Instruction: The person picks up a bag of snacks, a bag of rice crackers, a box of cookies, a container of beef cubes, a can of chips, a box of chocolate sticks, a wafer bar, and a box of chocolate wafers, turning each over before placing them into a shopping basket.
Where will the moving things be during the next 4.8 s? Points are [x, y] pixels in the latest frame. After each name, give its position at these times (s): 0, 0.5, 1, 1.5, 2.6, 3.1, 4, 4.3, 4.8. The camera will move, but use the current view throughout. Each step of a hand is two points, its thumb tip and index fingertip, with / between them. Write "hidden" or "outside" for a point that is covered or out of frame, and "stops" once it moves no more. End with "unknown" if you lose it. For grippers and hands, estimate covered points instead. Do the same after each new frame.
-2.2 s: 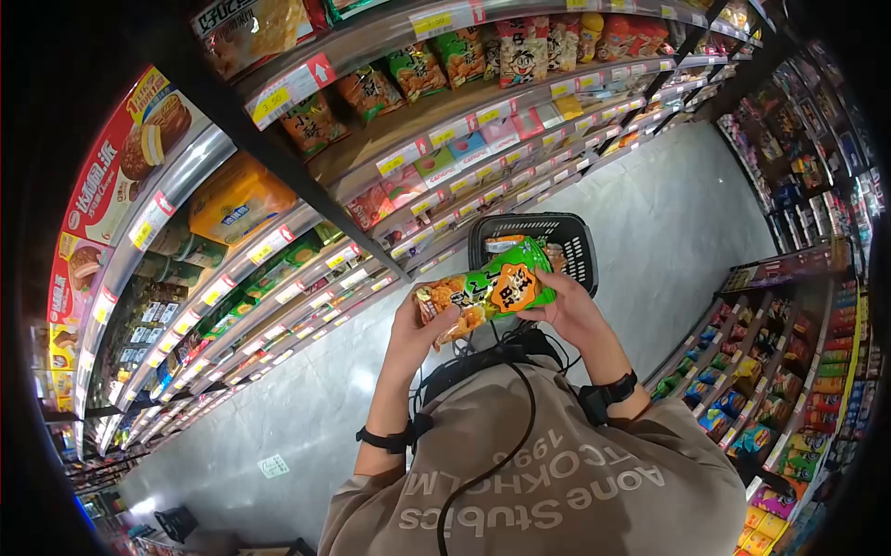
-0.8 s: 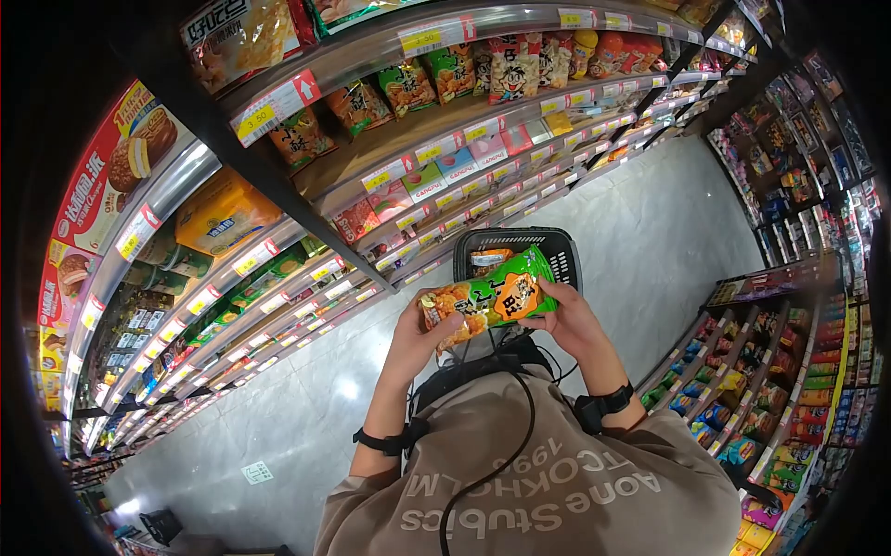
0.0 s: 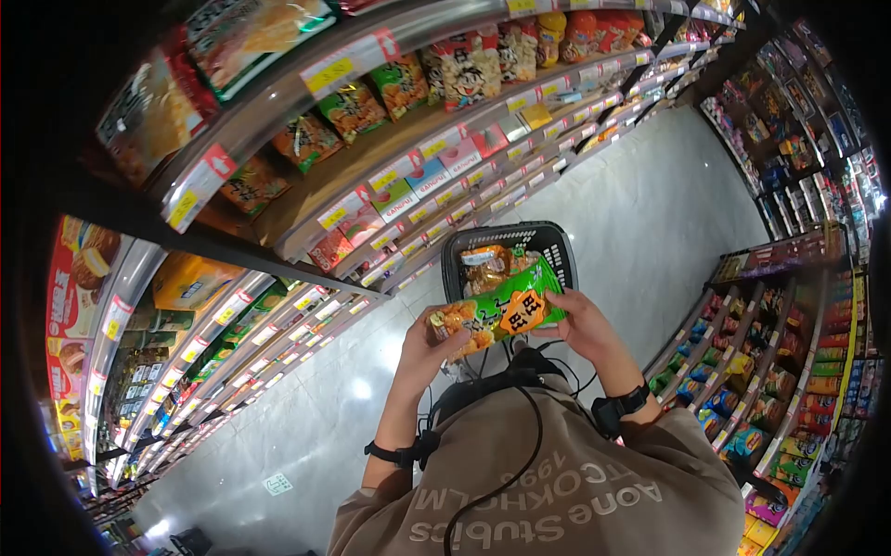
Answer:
green and orange rice cracker bag: [496, 310] [520, 276] [546, 272] [496, 254] [475, 322] [535, 270] [520, 318] [506, 300] [506, 300]
left hand: [467, 332]/[459, 312] [527, 279]/[511, 258] [578, 270]/[576, 245] [465, 255]/[469, 235] [436, 351]/[438, 337] [417, 349]/[407, 323] [503, 305]/[497, 305] [518, 290]/[513, 289] [501, 283]/[499, 276]
right hand: [549, 293]/[534, 293] [597, 238]/[580, 240] [640, 195]/[605, 197] [588, 234]/[581, 177] [520, 322]/[510, 296] [564, 268]/[565, 261] [544, 304]/[542, 303] [558, 287]/[555, 286] [568, 200]/[561, 200]

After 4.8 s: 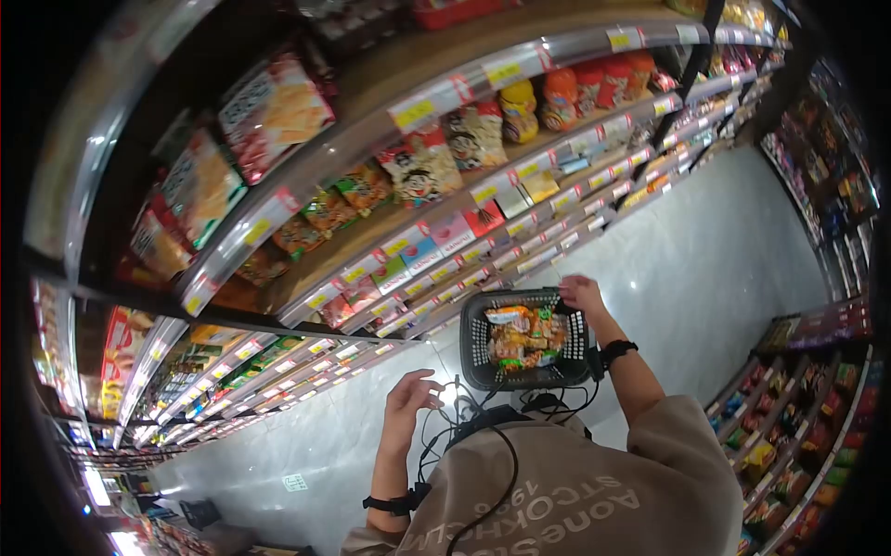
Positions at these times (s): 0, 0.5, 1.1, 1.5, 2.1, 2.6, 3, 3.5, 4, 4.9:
red snack bag with cartoon boy: [420, 167] [420, 167] [386, 237] [398, 274] [322, 346] [338, 386] [425, 379] [486, 384] [507, 395] [461, 412]
left hand: [425, 384]/[433, 374] [365, 410]/[372, 398] [330, 425]/[337, 411] [322, 415]/[336, 403] [305, 427]/[315, 416] [339, 434]/[333, 399] [393, 411]/[384, 382] [441, 392]/[433, 364] [493, 406]/[473, 370] [426, 418]/[415, 395]
right hand: [567, 281]/[562, 279] [438, 168]/[453, 138] [390, 245]/[389, 212] [389, 302]/[394, 269] [319, 372]/[326, 343] [334, 416]/[335, 383] [470, 373]/[467, 351] [520, 387]/[513, 362] [536, 393]/[514, 367] [492, 403]/[477, 388]

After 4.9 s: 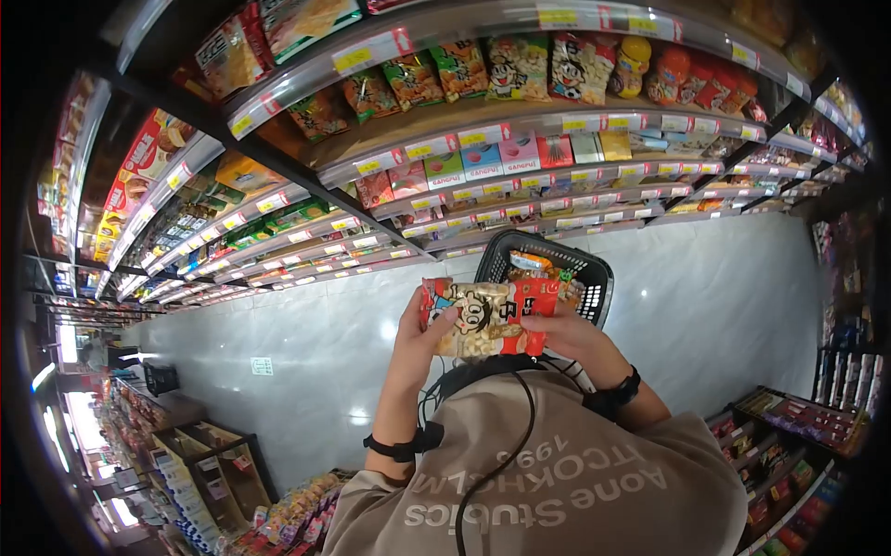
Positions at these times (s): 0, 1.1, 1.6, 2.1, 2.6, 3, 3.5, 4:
red snack bag with cartoon boy: [487, 318] [356, 303] [347, 294] [320, 289] [333, 307] [320, 329] [331, 323] [384, 310]
left hand: [454, 309]/[449, 283] [333, 307]/[337, 285] [336, 315]/[335, 294] [343, 325]/[320, 297] [366, 364]/[348, 331] [335, 363]/[326, 339] [352, 356]/[345, 334] [390, 345]/[390, 317]
right hand: [522, 319]/[508, 302] [404, 286]/[401, 273] [406, 278]/[403, 261] [372, 301]/[366, 273] [383, 279]/[377, 276] [351, 318]/[344, 301] [359, 318]/[355, 300] [411, 305]/[408, 287]

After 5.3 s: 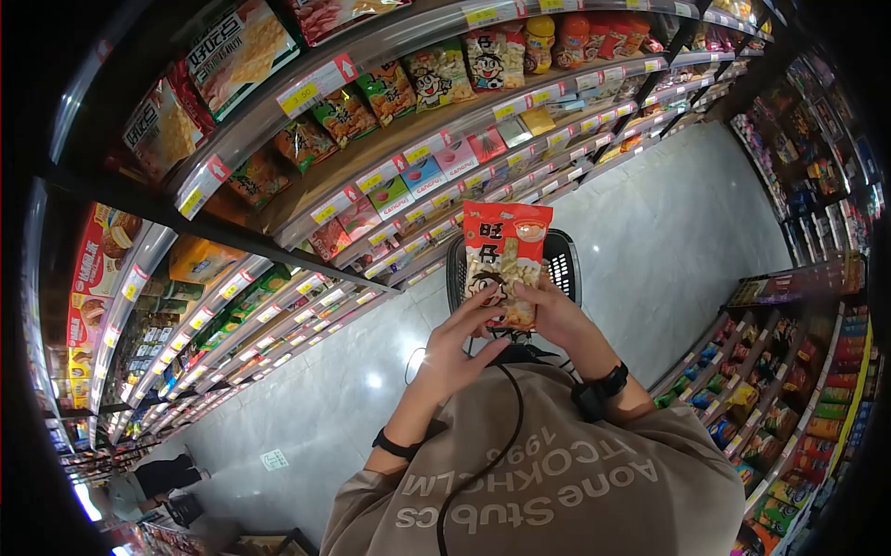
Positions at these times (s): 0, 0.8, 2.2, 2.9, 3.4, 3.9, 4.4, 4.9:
red snack bag with cartoon boy: [504, 263] [552, 267] [522, 284] stops
dark red cookie pack: [345, 14] [345, 14] [345, 14] [345, 14] [345, 14] outside outside [490, 160]
left hand: [501, 343]/[504, 312] [465, 320]/[463, 310] [442, 311]/[441, 298] unknown
right hand: [516, 285]/[502, 269] [546, 263]/[541, 268] [543, 234]/[535, 232] [479, 206]/[471, 203] outside outside outside [527, 156]/[517, 144]

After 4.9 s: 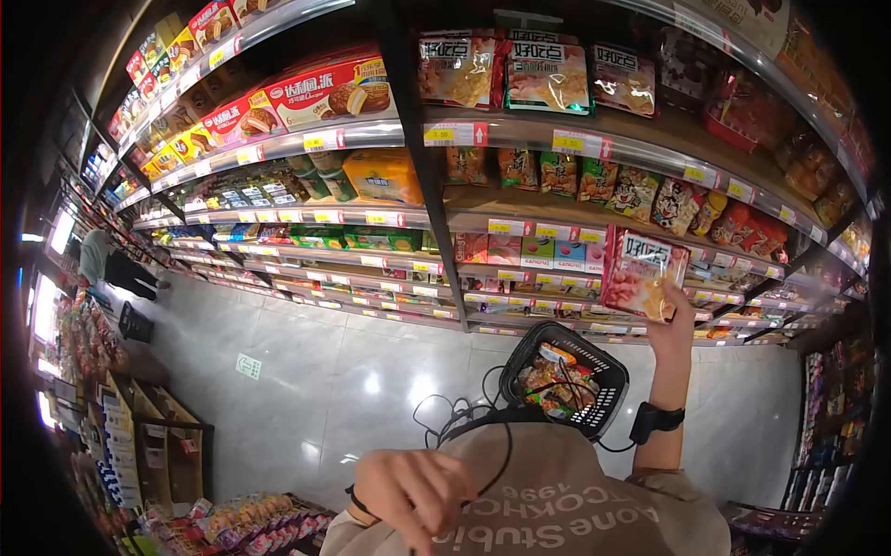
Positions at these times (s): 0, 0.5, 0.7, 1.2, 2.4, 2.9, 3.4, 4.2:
dark red cookie pack: [645, 274] [600, 300] [573, 306] [473, 353] [453, 310] [517, 329] [564, 332] [563, 415]
left hand: [399, 548]/[430, 546] outside [387, 473]/[415, 470] [457, 398]/[454, 352] [434, 341]/[439, 304] [466, 401]/[495, 377] [468, 389]/[491, 368] [525, 413]/[530, 398]
right hand: [669, 286]/[666, 274] [625, 309]/[623, 293] [601, 313]/[596, 299] [501, 351]/[495, 325] [487, 358]/[500, 330] [521, 354]/[529, 337] [564, 346]/[568, 335] [557, 413]/[564, 416]

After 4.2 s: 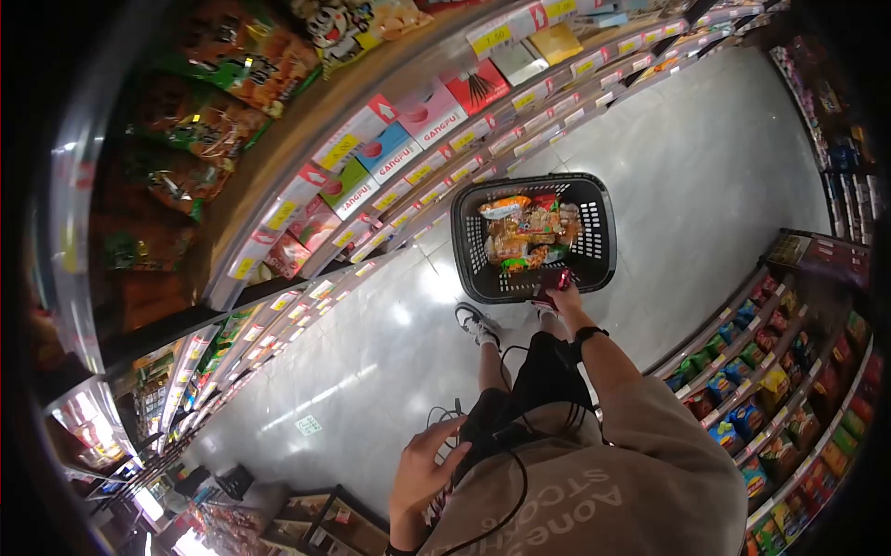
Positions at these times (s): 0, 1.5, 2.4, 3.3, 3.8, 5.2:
dark red cookie pack: [555, 282] [511, 313] [511, 313] hidden hidden hidden
green and white cookie pack: hidden hidden hidden [103, 358] [380, 434] [386, 491]
left hand: [470, 446]/[464, 421] [346, 506]/[331, 478] [305, 515]/[291, 496] [332, 523]/[320, 505] [356, 500]/[319, 462] [396, 522]/[362, 487]
right hand: [547, 291]/[557, 284] [445, 269]/[444, 258] unknown

